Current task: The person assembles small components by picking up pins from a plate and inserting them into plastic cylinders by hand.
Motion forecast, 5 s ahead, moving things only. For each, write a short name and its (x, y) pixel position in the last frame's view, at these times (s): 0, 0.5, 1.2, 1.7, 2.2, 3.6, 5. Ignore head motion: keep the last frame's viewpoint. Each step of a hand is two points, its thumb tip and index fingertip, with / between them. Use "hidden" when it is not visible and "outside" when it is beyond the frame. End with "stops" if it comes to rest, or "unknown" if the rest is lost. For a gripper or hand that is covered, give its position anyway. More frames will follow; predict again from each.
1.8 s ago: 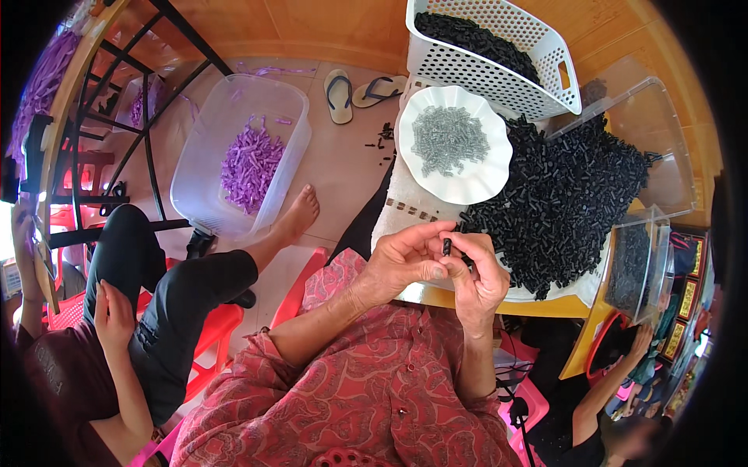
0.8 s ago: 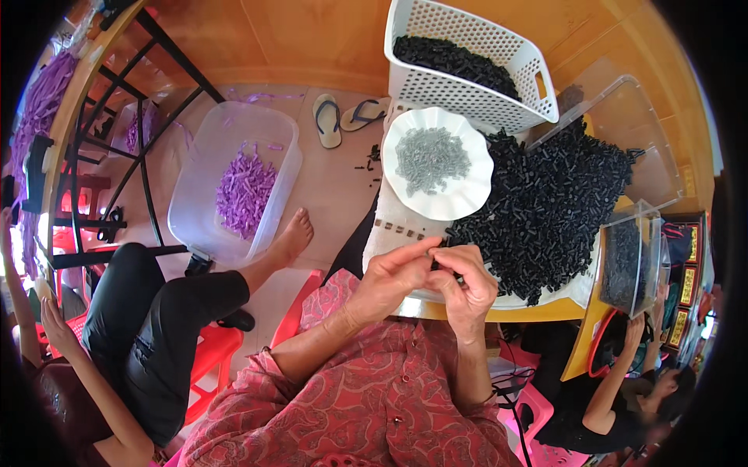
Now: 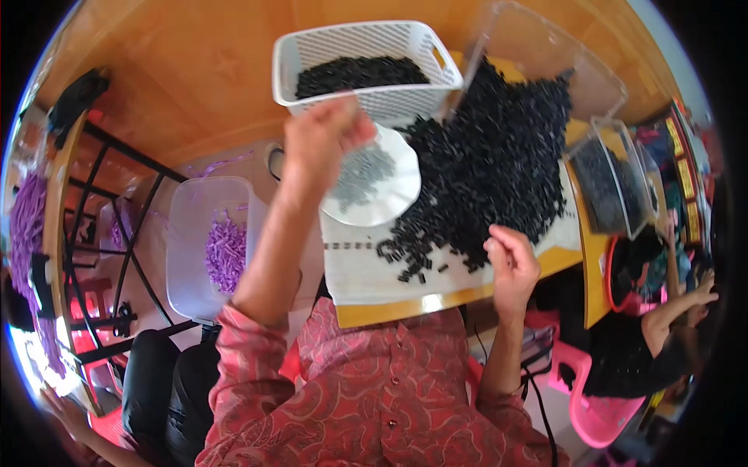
small black plastic cylinder: hidden hidden (455, 268) (453, 262) (439, 263) (399, 259) (391, 256)
left hand: (353, 104)/(359, 101) (363, 147)/(364, 140) (422, 315)/(430, 308) (425, 313)/(431, 309) (425, 302)/(428, 293) (387, 262)/(399, 254) (386, 261)/(392, 247)
right hand: (494, 244)/(497, 232) (489, 275)/(494, 266) (457, 275)/(462, 266) (463, 264)/(463, 255) (446, 268)/(445, 260) (405, 265)/(411, 238) (377, 211)/(385, 195)

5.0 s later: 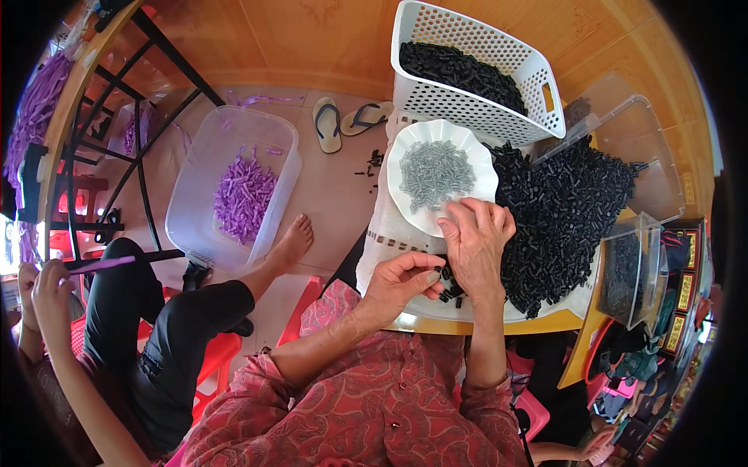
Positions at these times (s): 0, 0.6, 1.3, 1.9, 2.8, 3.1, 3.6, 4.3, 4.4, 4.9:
small black plastic cylinder: (439, 272) (434, 266) (430, 257) (430, 258) (419, 255) (428, 262) (441, 277) (441, 278) (437, 273) (442, 278)
left hand: (433, 274)/(443, 263) (426, 268)/(437, 255) (417, 260)/(429, 244) (418, 260)/(429, 246) (407, 255)/(420, 244) (416, 260)/(429, 249) (431, 275)/(444, 264) stops
right hand: (442, 222)/(454, 209) (452, 240)/(453, 229) (453, 265)/(459, 259) (441, 265)/(448, 263) (442, 281)/(447, 273) (448, 305)/(453, 300) (488, 289)/(496, 297) (493, 286)/(496, 295) (492, 287)/(496, 294) (476, 298)/(484, 291)

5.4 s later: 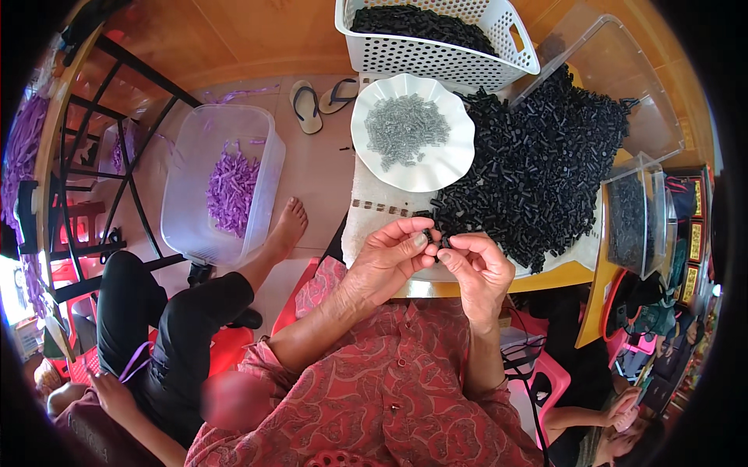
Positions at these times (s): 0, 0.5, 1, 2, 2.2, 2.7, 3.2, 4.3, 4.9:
left hand: (417, 237)/(429, 222) (416, 235)/(426, 218) (415, 235)/(427, 219) (416, 236)/(426, 220) (416, 238)/(426, 223) (414, 234)/(427, 214) (425, 253)/(436, 216) (423, 246)/(430, 212) (419, 119)/(422, 110)
right hand: (444, 254)/(454, 240) (441, 254)/(445, 244) (436, 255)/(440, 246) (434, 247)/(437, 245) (433, 247)/(437, 245) (423, 247)/(435, 222) (424, 248)/(438, 224) (428, 248)/(438, 223) (441, 272)/(446, 261)

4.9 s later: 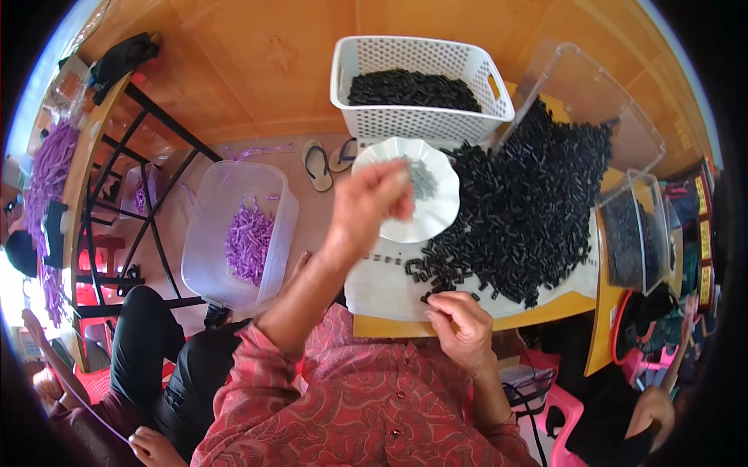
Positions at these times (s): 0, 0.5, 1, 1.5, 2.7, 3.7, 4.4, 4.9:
small black plastic cylinder: hidden hidden hidden (468, 286) (425, 294) (421, 291) stops
left hand: (402, 177)/(406, 168) (395, 88)/(396, 90) (411, 270)/(420, 257) (417, 292)/(427, 281) (419, 299)/(427, 284) (410, 296)/(420, 282) stops
right hand: (433, 311)/(435, 300) (440, 326)/(440, 322) (473, 289)/(476, 279) (465, 295)/(472, 281) (474, 301)/(476, 293) outside (426, 355)/(433, 346) (470, 278)/(471, 271)

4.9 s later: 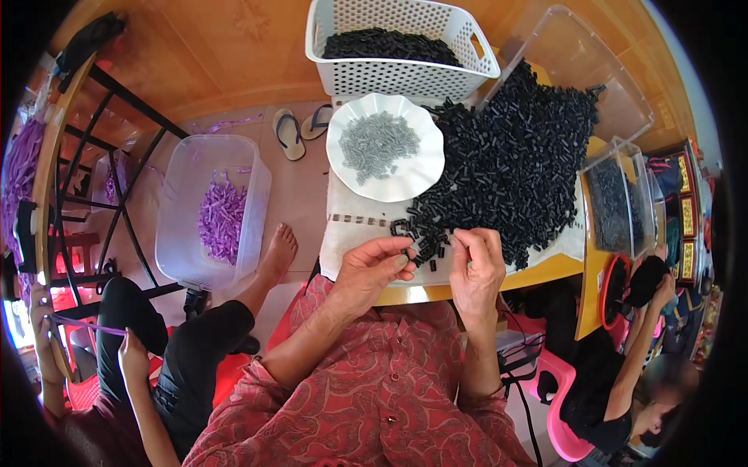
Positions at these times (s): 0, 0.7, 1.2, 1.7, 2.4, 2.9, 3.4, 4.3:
right hand: (459, 240)/(460, 232) (434, 173)/(415, 165) (423, 181)/(422, 175) (415, 176)/(415, 173) (420, 180)/(412, 178) (429, 185)/(416, 179) (434, 181)/(420, 171) (424, 191)/(416, 182)

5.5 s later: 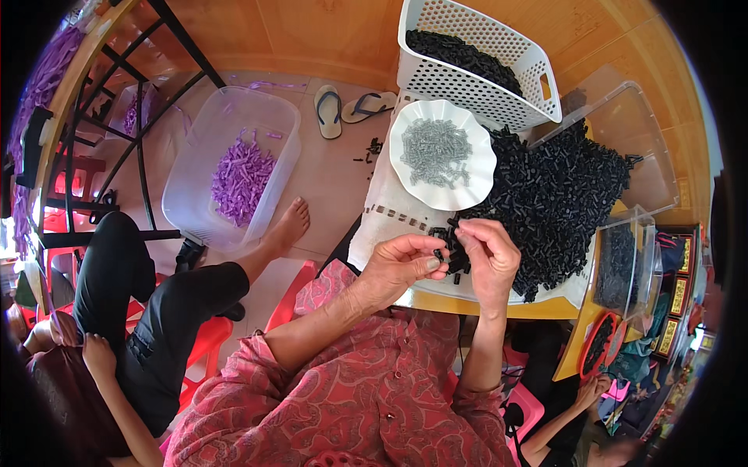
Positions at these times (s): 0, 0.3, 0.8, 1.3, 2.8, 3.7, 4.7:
small silver metal pin: (456, 231) (450, 252) (448, 253) (443, 254) hidden hidden hidden
left hand: (432, 261)/(441, 244) (432, 264)/(440, 245) (418, 246)/(431, 232) (420, 249)/(435, 234) (425, 255)/(437, 249) stops
right hand: (466, 233)/(466, 226) (457, 254)/(463, 242) (454, 260)/(456, 253) (448, 260)/(451, 254) (447, 258)/(449, 247) (429, 271)/(441, 265) (478, 269)/(482, 261)

